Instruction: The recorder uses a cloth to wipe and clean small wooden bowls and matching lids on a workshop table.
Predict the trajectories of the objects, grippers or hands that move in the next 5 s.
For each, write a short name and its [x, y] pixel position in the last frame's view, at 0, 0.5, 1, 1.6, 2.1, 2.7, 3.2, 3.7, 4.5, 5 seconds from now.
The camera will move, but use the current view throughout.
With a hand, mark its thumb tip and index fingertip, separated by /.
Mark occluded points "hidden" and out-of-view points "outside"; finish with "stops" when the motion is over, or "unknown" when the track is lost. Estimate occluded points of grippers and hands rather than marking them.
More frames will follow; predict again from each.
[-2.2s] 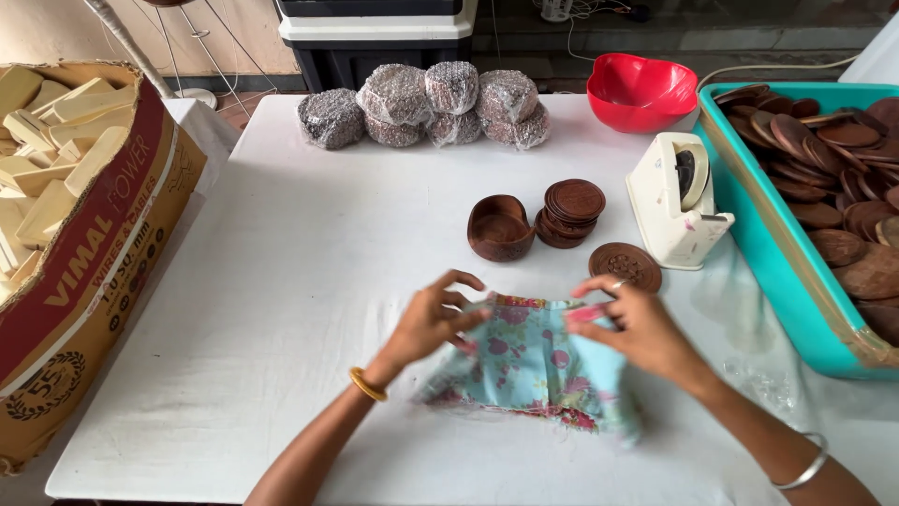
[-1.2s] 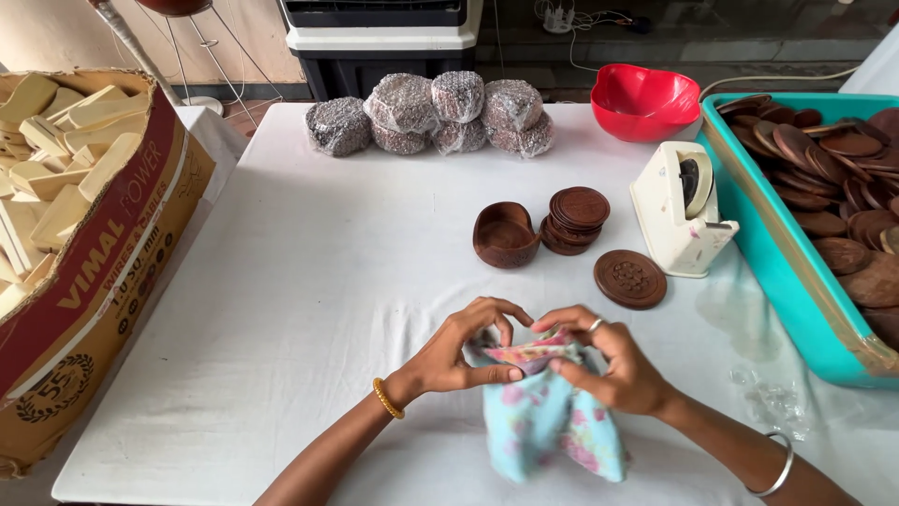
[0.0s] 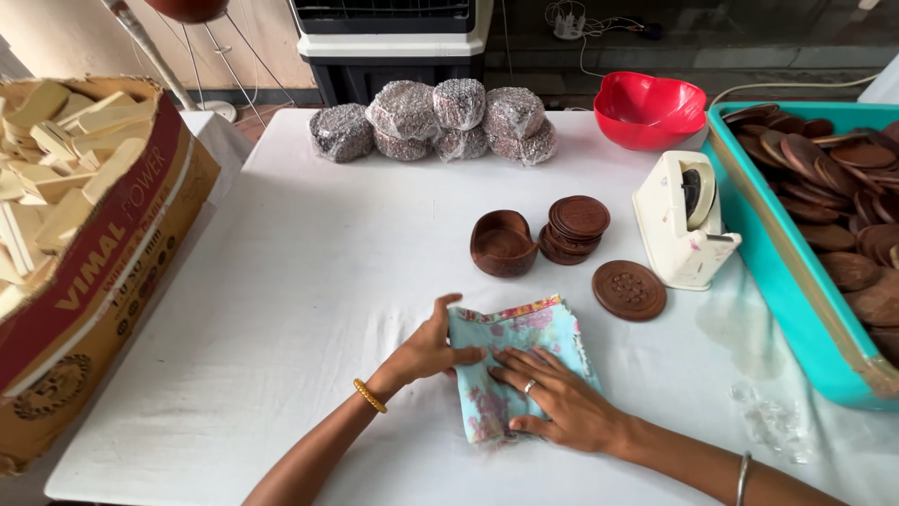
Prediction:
light blue floral cloth: [517, 363] [565, 376] [567, 367] [561, 366] [557, 363] [563, 363] [572, 304] [527, 264] [549, 310] [549, 302]
small dark wooden bowl: [503, 243] [503, 243] [503, 243] [503, 243] [503, 243] [503, 243] [503, 243] [495, 259] [524, 285] [522, 298]
left hand: [483, 354]/[455, 294] [578, 347]/[535, 277] [541, 350]/[498, 356] [549, 372]/[532, 351] [554, 372]/[545, 364] [552, 368]/[553, 331] [517, 293]/[518, 254] [514, 288]/[498, 277] [525, 328]/[523, 283] [531, 337]/[508, 307]
right hand: [508, 428]/[495, 367] [595, 314]/[586, 295] [577, 339]/[575, 314] [566, 360]/[563, 332] [568, 359]/[567, 327] [555, 381]/[560, 334] [580, 312]/[580, 293] [526, 288]/[540, 241] [531, 291]/[544, 290] [544, 295]/[544, 265]

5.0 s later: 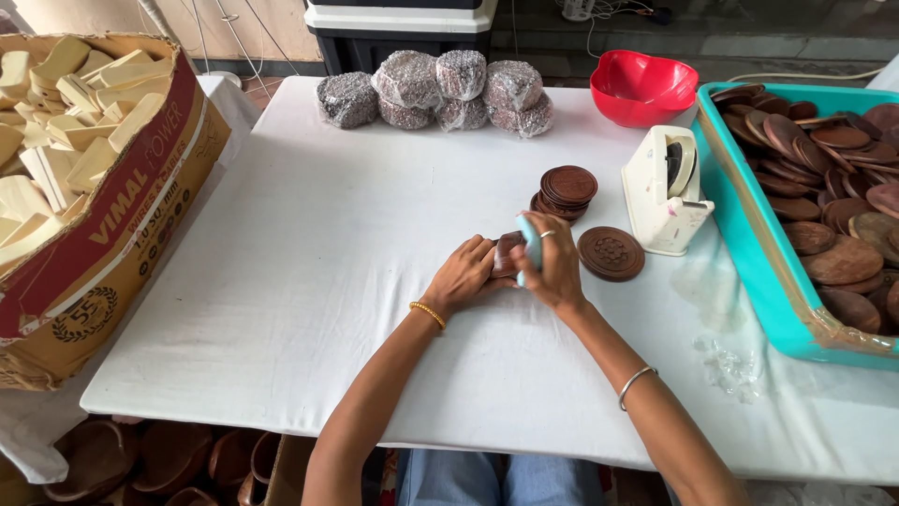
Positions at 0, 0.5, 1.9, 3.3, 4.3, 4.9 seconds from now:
light blue floral cloth: [530, 247] [493, 208] [518, 226] [513, 201] [532, 211] [527, 220]
small dark wooden bowl: [510, 256] [497, 232] [504, 234] [501, 223] [509, 223] [500, 232]
left hand: [514, 284]/[496, 258] [504, 255]/[490, 240] [505, 261]/[493, 254] [504, 253]/[498, 239] [507, 248]/[494, 222] [504, 275]/[499, 243]
right hand: [524, 238]/[528, 218] [472, 196]/[485, 206] [503, 184]/[517, 205] [520, 178]/[510, 212] [533, 182]/[520, 209] [543, 193]/[519, 211]

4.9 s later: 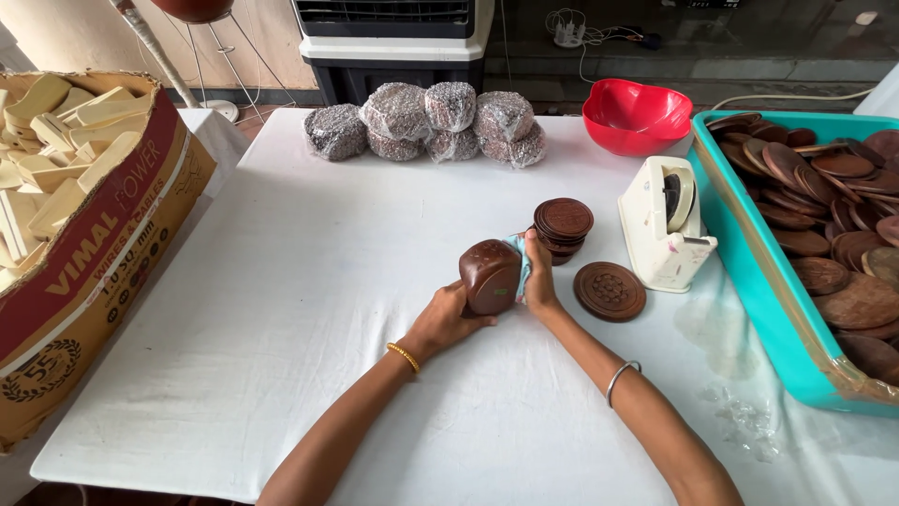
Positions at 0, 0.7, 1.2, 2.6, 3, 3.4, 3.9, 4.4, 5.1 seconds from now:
light blue floral cloth: [520, 261] [479, 243] [472, 261] [513, 258] [479, 257] [480, 283] [527, 271] [501, 260] [461, 300]
small dark wooden bowl: [490, 275] [457, 265] [477, 285] [498, 281] [466, 276] [489, 307] [496, 272] [479, 249] [467, 267]
left hand: [495, 324]/[489, 288] [480, 304]/[476, 293] [485, 320]/[488, 306] [494, 325]/[500, 308] [494, 320]/[481, 320] [493, 329]/[491, 322] [505, 304]/[480, 265] [456, 276]/[474, 247] [425, 252]/[463, 247]
right hand: [535, 234]/[511, 251] [478, 264]/[473, 233] [461, 281]/[453, 250] [511, 228]/[516, 263] [473, 258]/[474, 237] [456, 292]/[469, 271] [523, 229]/[530, 262] [479, 257]/[492, 249] [454, 321]/[468, 292]

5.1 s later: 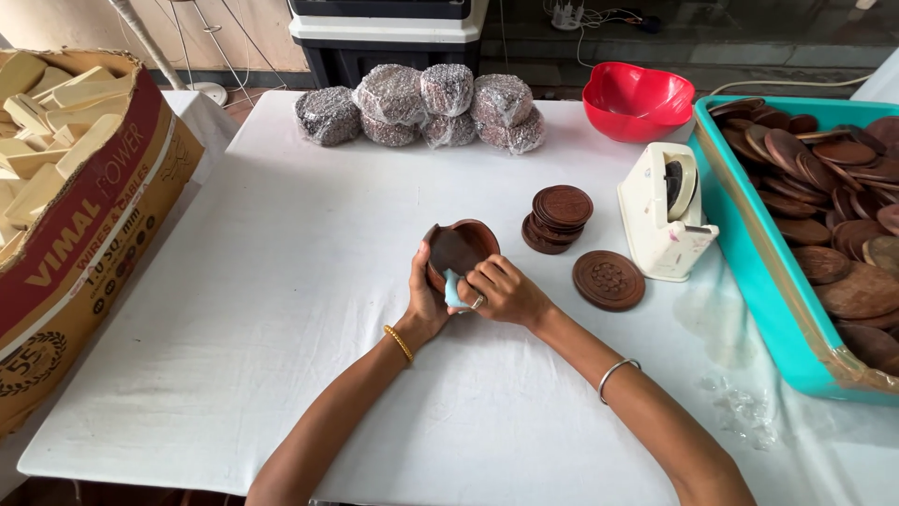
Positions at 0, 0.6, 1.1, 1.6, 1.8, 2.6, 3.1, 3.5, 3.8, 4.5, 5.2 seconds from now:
light blue floral cloth: [455, 290] [438, 291] [474, 255] [446, 254] [436, 260] [477, 265] [517, 280] [506, 244] [515, 230] [521, 257] [510, 243]
small dark wooden bowl: [462, 256] [449, 249] [437, 248] [447, 256] [440, 254] [466, 256] [499, 248] [486, 244] [491, 248] [491, 256] [483, 253]
left hand: [419, 240]/[458, 235] [415, 243]/[449, 235] [425, 248]/[409, 219] [438, 256]/[428, 220] [418, 248]/[420, 220] [457, 252]/[455, 224] [496, 258]/[486, 215] [490, 251]/[491, 251] [492, 255]/[492, 254] [497, 275]/[501, 250] [479, 252]/[480, 261]
right hand: [449, 311]/[463, 282] [444, 298]/[440, 260] [477, 246]/[464, 241] [450, 264]/[449, 230] [440, 276]/[439, 240] [494, 280]/[479, 266] [510, 271]/[502, 257] [509, 272]/[502, 266] [516, 258]/[508, 250] [519, 279]/[509, 275] [519, 264]/[509, 250]

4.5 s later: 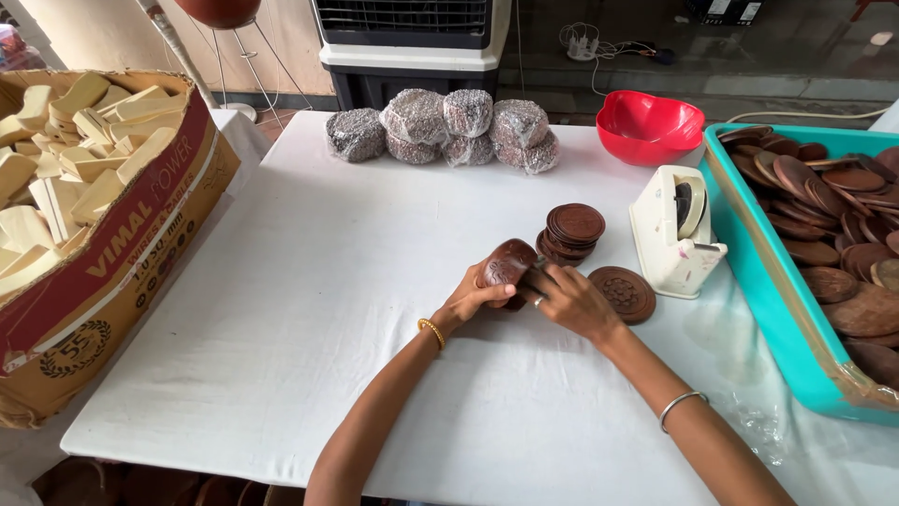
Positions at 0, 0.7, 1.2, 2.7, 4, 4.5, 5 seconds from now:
light blue floral cloth: [537, 273] [526, 259] [525, 276] [516, 305] [527, 283] [530, 279] [502, 288]
left hand: [513, 289]/[517, 266] [496, 267]/[496, 276] [493, 269]/[491, 285] [520, 286]/[500, 219] [507, 255]/[515, 273] [489, 253]/[512, 266] [483, 257]/[499, 267]
right hand: [534, 294]/[524, 290] [534, 279]/[526, 266] [534, 291]/[514, 281] [515, 313]/[508, 298] [534, 298]/[525, 283] [536, 289]/[525, 280] [511, 308]/[505, 287]

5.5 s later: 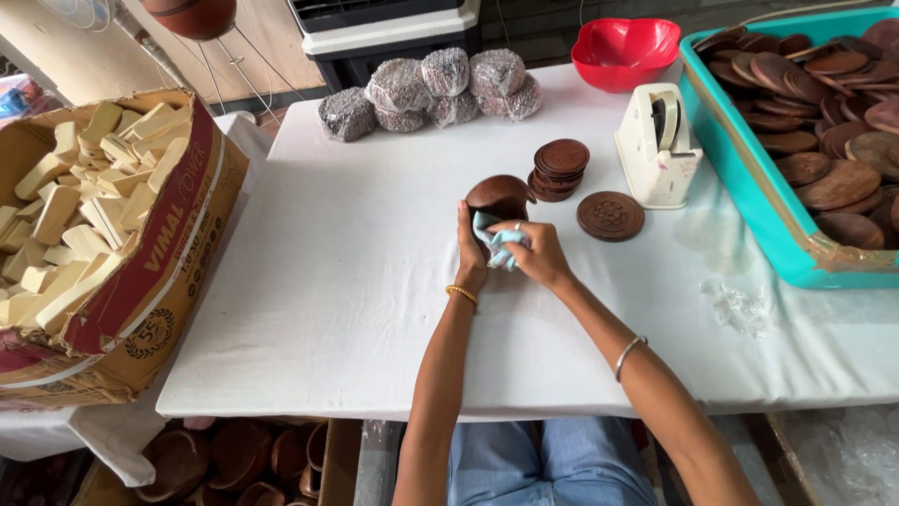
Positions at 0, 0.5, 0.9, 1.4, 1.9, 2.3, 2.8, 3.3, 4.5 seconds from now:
light blue floral cloth: [500, 240] [499, 214] [520, 216] [526, 183] [555, 174] [516, 199] [509, 185] [505, 207] [510, 197]
small dark wooden bowl: [499, 209] [482, 198] [490, 198] [488, 195] [484, 196] [482, 201] [479, 200] [471, 202] [478, 197]
left hand: [455, 203]/[483, 197] [445, 201]/[477, 197] [477, 219]/[493, 197] [467, 198]/[491, 191] [468, 202]/[475, 197] [471, 206]/[473, 198] [456, 205]/[468, 199] [453, 203]/[459, 222] [476, 201]/[484, 187]
right hand: [508, 244]/[492, 233] [516, 239]/[491, 220] [515, 217]/[509, 205] [532, 206]/[511, 190] [564, 196]/[558, 159] [529, 229]/[506, 196] [533, 214]/[499, 189] [520, 232]/[497, 206] [532, 226]/[496, 211]

